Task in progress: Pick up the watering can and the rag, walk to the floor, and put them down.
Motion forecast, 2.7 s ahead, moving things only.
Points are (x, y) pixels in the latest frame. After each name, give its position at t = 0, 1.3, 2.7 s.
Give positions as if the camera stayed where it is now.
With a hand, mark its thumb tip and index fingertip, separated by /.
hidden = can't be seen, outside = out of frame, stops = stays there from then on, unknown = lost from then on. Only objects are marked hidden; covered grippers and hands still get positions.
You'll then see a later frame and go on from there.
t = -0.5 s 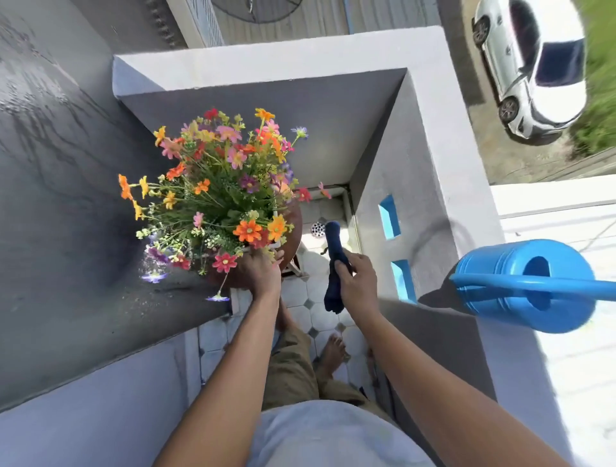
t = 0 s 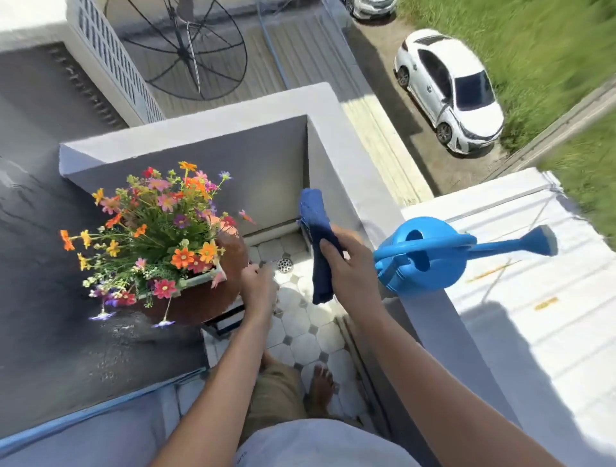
blue watering can: (426, 255) (373, 236) (291, 276)
dark blue rag: (319, 244) (519, 237) (312, 295)
left hand: (273, 261)/(271, 267) (396, 209)/(404, 226) (294, 283)/(289, 282)
right hand: (326, 244)/(317, 233) (531, 232)/(527, 214) (316, 289)/(312, 286)

